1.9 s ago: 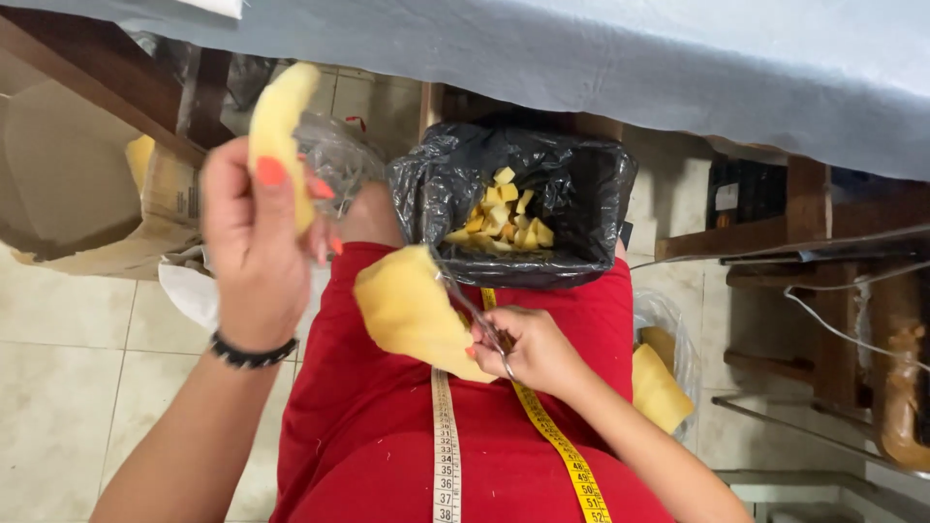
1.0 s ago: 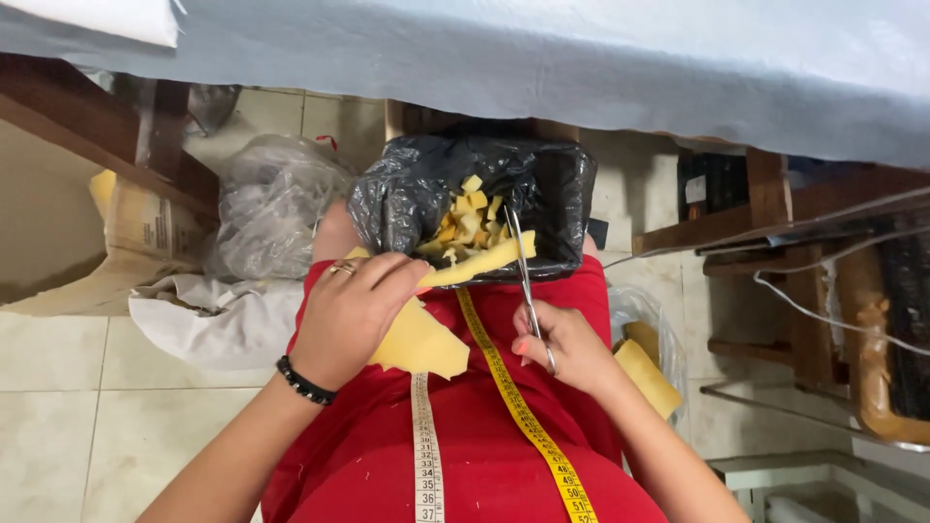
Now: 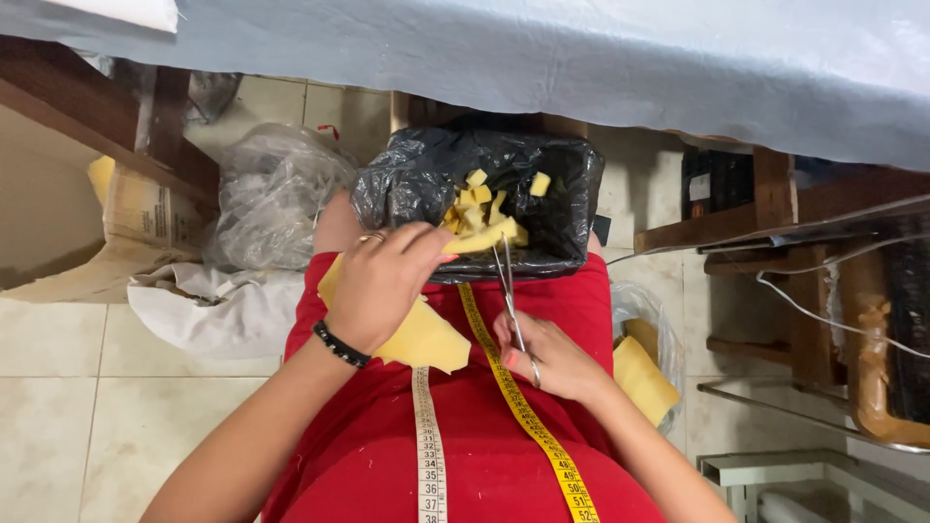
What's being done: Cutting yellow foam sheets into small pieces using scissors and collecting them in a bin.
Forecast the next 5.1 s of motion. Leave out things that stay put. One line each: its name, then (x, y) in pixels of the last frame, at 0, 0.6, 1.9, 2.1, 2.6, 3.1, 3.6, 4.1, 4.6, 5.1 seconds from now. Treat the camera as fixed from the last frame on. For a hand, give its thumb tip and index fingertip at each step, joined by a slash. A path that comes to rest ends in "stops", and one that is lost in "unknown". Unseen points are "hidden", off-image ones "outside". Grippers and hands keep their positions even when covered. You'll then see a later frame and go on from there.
metal scissors: (511, 305) (508, 305) (499, 290) (511, 292) (477, 317) (539, 282) (585, 277) (523, 307) (502, 311) (495, 310)
yellow foam sheet: (414, 331) (414, 331) (414, 331) (414, 331) (382, 336) (372, 422) (475, 325) (480, 287) (459, 319) (456, 332)
long yellow foam strip: (474, 241) (492, 247) (480, 248) hidden hidden hidden hidden hidden hidden hidden
left hand: (441, 250)/(446, 236) (484, 261)/(480, 238) (476, 253)/(466, 239) (463, 233)/(445, 178) (362, 325)/(328, 272) (446, 331)/(476, 283) (461, 280)/(426, 236) (462, 271)/(429, 219) (445, 313)/(429, 255) (476, 280)/(476, 229)
right hand: (496, 352)/(500, 343) (495, 349)/(500, 342) (484, 344)/(494, 344) (497, 336)/(502, 345) (453, 387)/(465, 343) (471, 343)/(479, 305) (542, 349)/(535, 284) (494, 374)/(518, 345) (486, 387)/(507, 351) (484, 358)/(517, 337)

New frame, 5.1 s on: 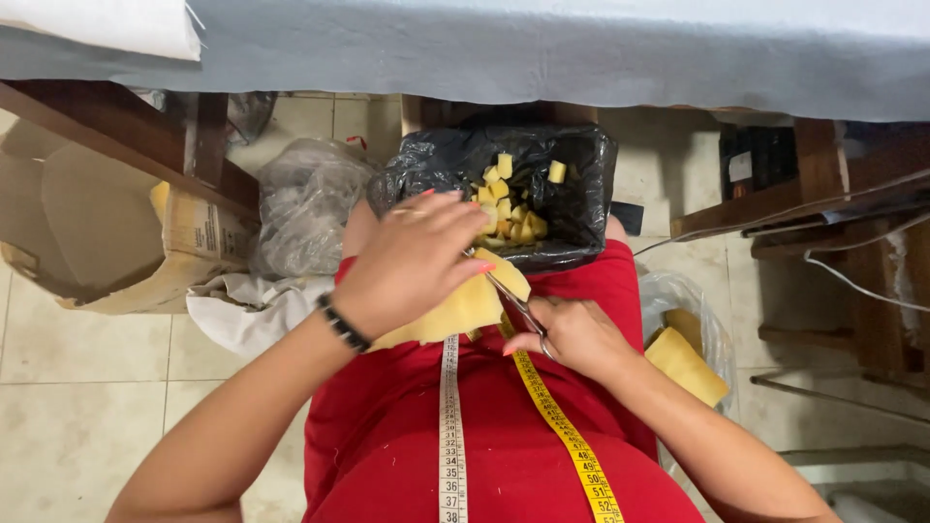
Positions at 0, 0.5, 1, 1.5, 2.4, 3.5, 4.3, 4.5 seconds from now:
metal scissors: (516, 302) (544, 289) (524, 260) (530, 262) (604, 290) (507, 293) stops
yellow foam sheet: (450, 311) (461, 306) (461, 306) (461, 306) (476, 294) (385, 212) (413, 255) (410, 248)
short yellow foam strip: (504, 275) (503, 201) (482, 223) (489, 218) hidden hidden hidden hidden
left hand: (490, 272)/(490, 222) (492, 218)/(493, 187) (472, 235)/(481, 210) (481, 227)/(486, 205) (435, 285)/(451, 243) (472, 248)/(459, 205) (463, 265)/(453, 218) (461, 266)/(454, 221)
right hand: (507, 349)/(540, 328) (539, 355)/(554, 337) (510, 312)/(527, 313) (513, 313)/(529, 314) (548, 345)/(557, 299) (480, 354)/(508, 336) (488, 355)/(519, 335) (490, 357)/(516, 335)

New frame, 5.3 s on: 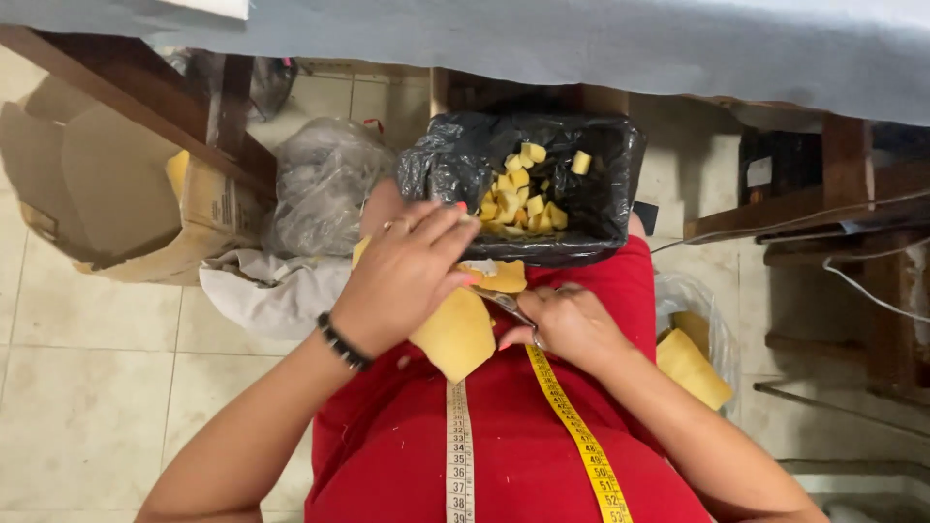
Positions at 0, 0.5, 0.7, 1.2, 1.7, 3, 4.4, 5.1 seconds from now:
metal scissors: (507, 305) (534, 282) (564, 287) (547, 272) (551, 264) (550, 262) (563, 253) (549, 294)
yellow foam sheet: (443, 323) (466, 294) (466, 294) (466, 294) (466, 294) (466, 294) (450, 266) (482, 267)
orange-yellow foam scrap with white patch: (494, 275) (509, 211) (501, 203) (514, 228) (512, 230) (514, 212) hidden hidden
left hand: (469, 279)/(477, 228) (473, 232)/(481, 209) (468, 228)/(467, 203) (488, 259)/(488, 239) (479, 228)/(492, 216) (499, 229)/(508, 210) (395, 278)/(324, 199) (484, 268)/(478, 234)
right hand: (502, 345)/(528, 313) (547, 340)/(570, 315) (563, 354)/(575, 332) (526, 312)/(539, 319) (541, 322)/(553, 312) (533, 305)/(542, 315) (506, 314)/(518, 295) (522, 350)/(535, 317)

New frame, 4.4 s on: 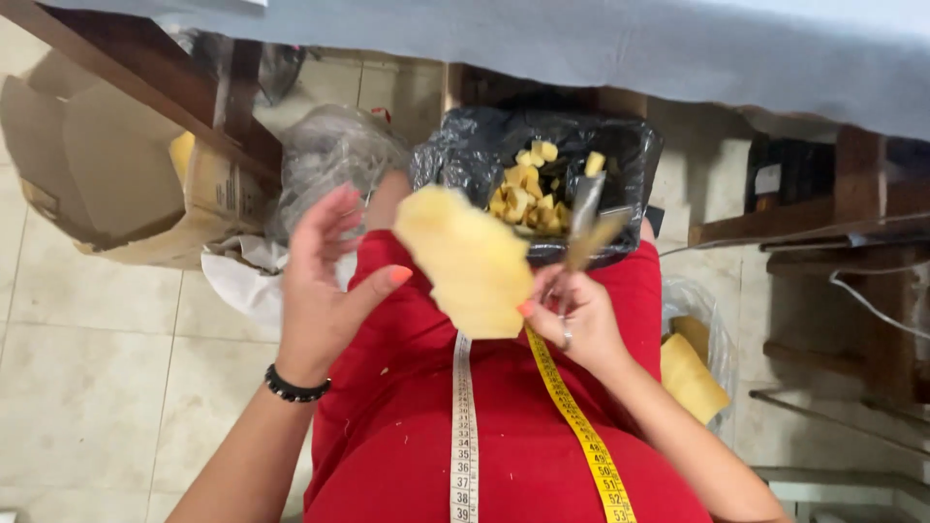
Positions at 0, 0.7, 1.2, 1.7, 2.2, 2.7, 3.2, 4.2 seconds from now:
metal scissors: (577, 253) (561, 293) (569, 274) (555, 269) (568, 280) (565, 272) (549, 266) (572, 268)
yellow foam sheet: (465, 261) (500, 264) (491, 246) (505, 260) (485, 257) (467, 233) (476, 242) (478, 223)
left hand: (409, 271)/(340, 187) (499, 264)/(492, 230) (495, 242)/(485, 215) (519, 255)/(511, 229) (502, 248)/(516, 228) (484, 215)/(496, 197) (500, 230)/(509, 212) (501, 220)/(498, 200)
right hand: (516, 312)/(529, 293) (533, 349)/(545, 316) (550, 324)/(566, 322) (529, 315)/(557, 311) (571, 328)/(554, 314) (568, 321)/(556, 318) (528, 319)/(549, 318) (557, 326)/(567, 301)

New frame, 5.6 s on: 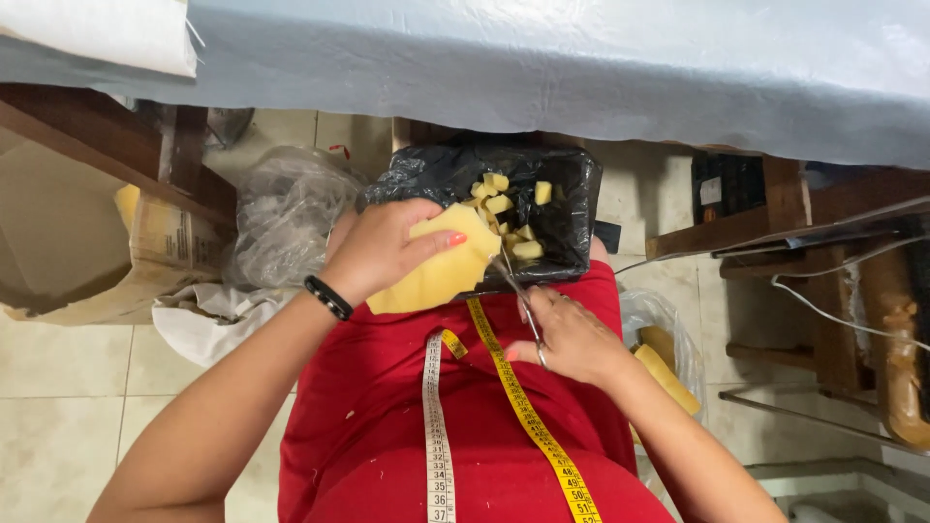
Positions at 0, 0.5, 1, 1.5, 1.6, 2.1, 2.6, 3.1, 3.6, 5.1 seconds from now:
metal scissors: (520, 293) (505, 292) (515, 299) (519, 287) (522, 293) (502, 291) (508, 305) (507, 276) (505, 289) (505, 291)
yellow foam sheet: (439, 261) (440, 275) (436, 287) (431, 265) (431, 260) (438, 262) (452, 265) (431, 286) (457, 266) (463, 268)
left hand: (456, 236)/(445, 220) (455, 281)/(453, 219) (452, 281)/(473, 231) (443, 266)/(446, 199) (440, 259)/(442, 192) (450, 258)/(456, 188) (462, 258)/(447, 199) (429, 281)/(420, 230) (459, 260)/(436, 210) (473, 254)/(473, 221)
right hand: (504, 353)/(527, 320) (491, 340)/(519, 330) (515, 358)/(513, 330) (509, 338)/(522, 333) (512, 350)/(519, 329) (486, 345)/(505, 342) (483, 354)/(501, 324) (489, 328)/(506, 329) (474, 334)/(502, 324) (482, 336)/(498, 336)

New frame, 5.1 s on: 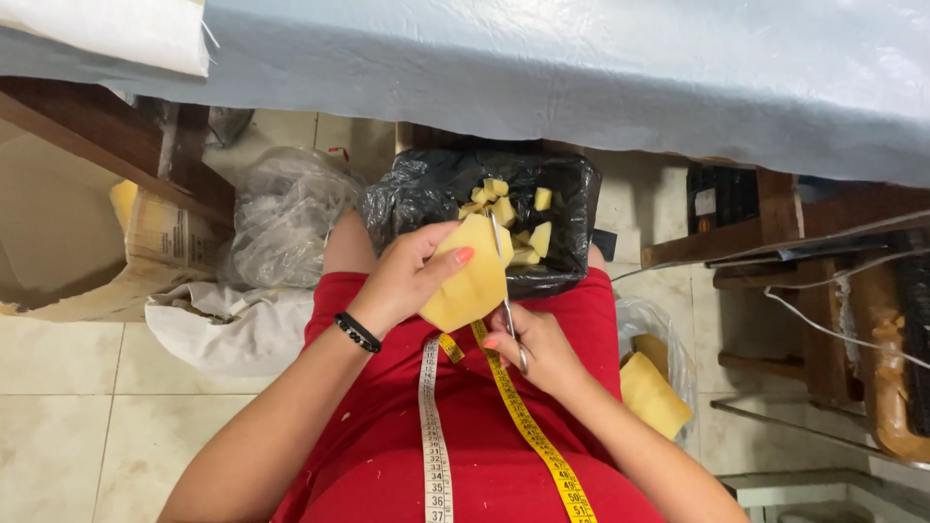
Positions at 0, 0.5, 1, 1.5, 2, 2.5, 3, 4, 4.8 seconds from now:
metal scissors: (506, 296) (515, 305) (528, 289) (569, 256) (511, 311) (516, 288) (512, 288) (525, 295) (515, 308)
yellow foam sheet: (466, 273) (449, 277) (449, 266) (484, 269) (470, 254) (449, 237) (471, 259) (462, 257) (472, 277)
left hand: (477, 259)/(477, 226) (467, 271)/(464, 221) (468, 263)/(477, 186) (500, 309)/(481, 245) (475, 274)/(456, 243) (459, 250)/(437, 219) (479, 271)/(460, 237) (459, 244)/(461, 214) (474, 266)/(467, 234)
right hand: (483, 341)/(498, 341) (499, 360)/(512, 334) (513, 334)/(519, 337) (507, 289)/(511, 284) (491, 363)/(495, 339) (504, 335)/(504, 332) (485, 335)/(504, 337) (511, 342)/(512, 327) (482, 353)/(511, 321)

